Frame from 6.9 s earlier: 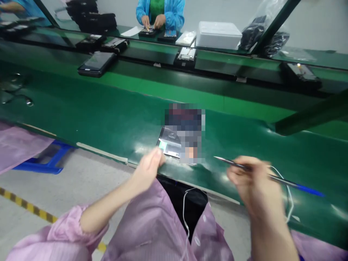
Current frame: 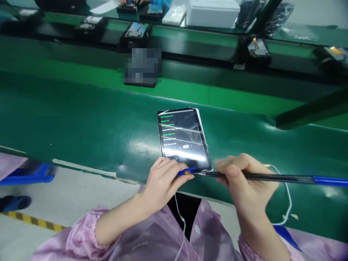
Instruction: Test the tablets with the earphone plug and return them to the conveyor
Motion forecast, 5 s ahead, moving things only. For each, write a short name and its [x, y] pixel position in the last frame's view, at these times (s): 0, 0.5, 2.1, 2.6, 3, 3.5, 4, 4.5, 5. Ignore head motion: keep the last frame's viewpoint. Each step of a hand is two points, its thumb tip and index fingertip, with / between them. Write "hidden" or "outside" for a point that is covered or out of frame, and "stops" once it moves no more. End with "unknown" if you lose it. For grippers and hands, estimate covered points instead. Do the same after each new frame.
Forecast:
black tablet with small sticker on screen: [183, 138] [183, 138] [233, 108] [259, 72] [279, 85] stops
black tablet with foam tray: [143, 67] [143, 67] [143, 67] [143, 67] [167, 64] [196, 60] [172, 168] [169, 195] [175, 181]
blue and black pen: [275, 178] [254, 198] hidden hidden hidden hidden hidden hidden hidden
blue pen cap: [186, 172] [220, 210] hidden hidden hidden hidden hidden hidden hidden
white earphone cable with yellowish plug: [289, 199] [289, 199] hidden hidden hidden [261, 159] [244, 206] [235, 206] [234, 208]
left hand: [192, 175]/[188, 170] [235, 222]/[212, 227] [216, 139]/[206, 105] [244, 100]/[221, 84] unknown
right hand: [224, 163]/[228, 182] [225, 189]/[194, 197] unknown

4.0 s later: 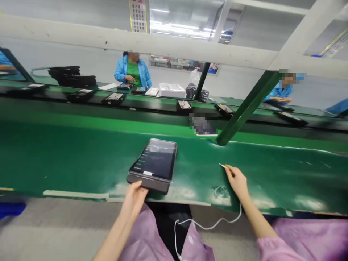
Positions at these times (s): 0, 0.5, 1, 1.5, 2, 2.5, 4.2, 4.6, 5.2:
black tablet with foam tray: [154, 163] [153, 186] [157, 180] [160, 174] [163, 186] [161, 192] hidden [163, 199] [162, 179]
white earphone cable with yellowish plug: [226, 220] [216, 225] [210, 213] [188, 199] [194, 173] [190, 175] [187, 160] [189, 163] [190, 172]
left hand: [142, 181]/[139, 176] [145, 224]/[141, 216] [155, 221]/[138, 186] [158, 224]/[140, 188] [157, 224]/[142, 189] [151, 231]/[138, 191] unknown
right hand: [226, 168]/[224, 168] [224, 166]/[227, 171] [195, 157]/[196, 159] [166, 176]/[163, 179] [180, 146]/[182, 149] [180, 144]/[179, 150] [176, 148]/[178, 154] [172, 151]/[180, 154] [175, 150]/[175, 149]

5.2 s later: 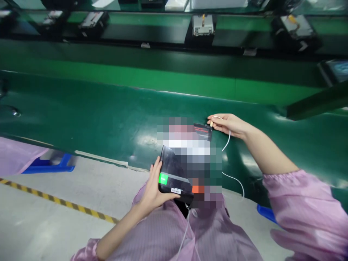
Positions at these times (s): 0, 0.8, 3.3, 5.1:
black tablet with foam tray: [186, 161] [192, 151] [190, 156] [188, 156]
white earphone cable with yellowish plug: [223, 152] [222, 139] [222, 139] hidden
left hand: [178, 194]/[160, 161] [189, 182]/[169, 151] [162, 174]/[164, 176] [173, 176]/[159, 150]
right hand: [207, 120]/[207, 119] [216, 159]/[208, 154] [234, 143]/[223, 145] unknown

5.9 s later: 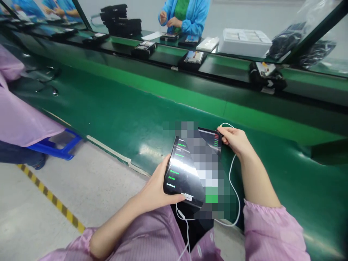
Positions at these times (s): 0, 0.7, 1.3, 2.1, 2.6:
left hand: [184, 195]/[171, 152] [174, 161]/[178, 148] [166, 168]/[174, 154] [170, 169]/[177, 154] [172, 165]/[177, 149]
right hand: [214, 127]/[217, 132] [216, 127]/[218, 132] [219, 129]/[218, 132] [218, 129]/[217, 131] [210, 140]/[213, 128]

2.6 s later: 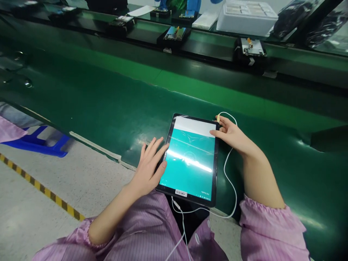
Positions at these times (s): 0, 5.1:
left hand: [165, 161]/[170, 143] [155, 245]/[178, 207]
right hand: [206, 132]/[210, 118] [204, 139]/[217, 110]

